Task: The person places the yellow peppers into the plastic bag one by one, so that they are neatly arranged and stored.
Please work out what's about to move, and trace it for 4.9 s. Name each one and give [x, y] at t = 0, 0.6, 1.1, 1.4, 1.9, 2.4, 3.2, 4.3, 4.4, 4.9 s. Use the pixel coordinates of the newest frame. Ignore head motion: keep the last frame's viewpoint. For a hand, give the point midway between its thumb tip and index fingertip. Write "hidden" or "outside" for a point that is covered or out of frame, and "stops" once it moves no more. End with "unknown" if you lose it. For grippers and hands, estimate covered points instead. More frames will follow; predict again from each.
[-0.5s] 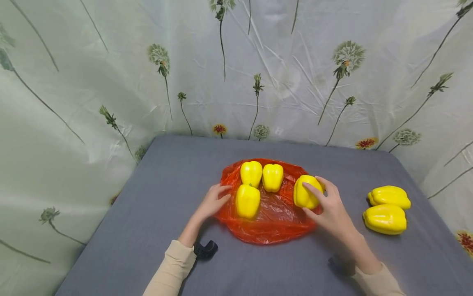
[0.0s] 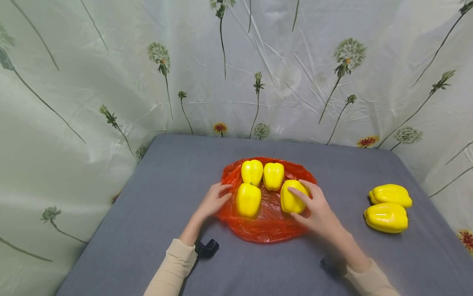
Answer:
yellow bell pepper: [294, 197] [280, 201] [275, 204] stops
right hand: [289, 204] [274, 209] [268, 211] [266, 210] [270, 209] [299, 198] [357, 192] [384, 213] stops

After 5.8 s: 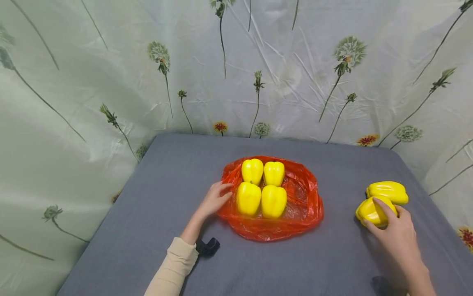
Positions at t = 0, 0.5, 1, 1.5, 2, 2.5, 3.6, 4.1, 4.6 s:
yellow bell pepper: [376, 211] [363, 206] [349, 199] [330, 189] [313, 181] [297, 180] stops
right hand: [373, 212] [359, 210] [345, 205] [326, 195] [310, 188] [293, 188] [293, 185] [303, 180] [323, 170]

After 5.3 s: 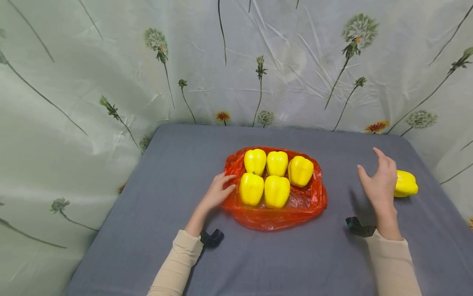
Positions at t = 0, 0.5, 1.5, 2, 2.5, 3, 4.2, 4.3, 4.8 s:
yellow bell pepper: [398, 183] [398, 183] [397, 182] [398, 179] [388, 172] [373, 170] [338, 178] [334, 179] [321, 186]
right hand: [369, 158] [403, 162] [397, 177] [394, 174] [394, 172] [377, 170] [341, 183] [337, 184] [323, 189]

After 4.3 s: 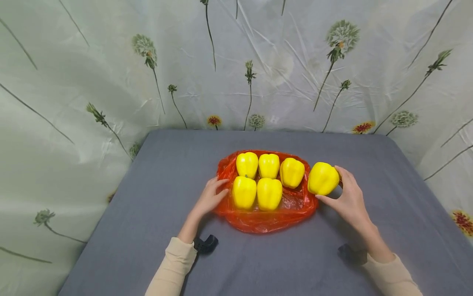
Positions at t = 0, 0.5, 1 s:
yellow bell pepper: [323, 178] [311, 186] [301, 195]
right hand: [326, 183] [313, 189] [302, 199]

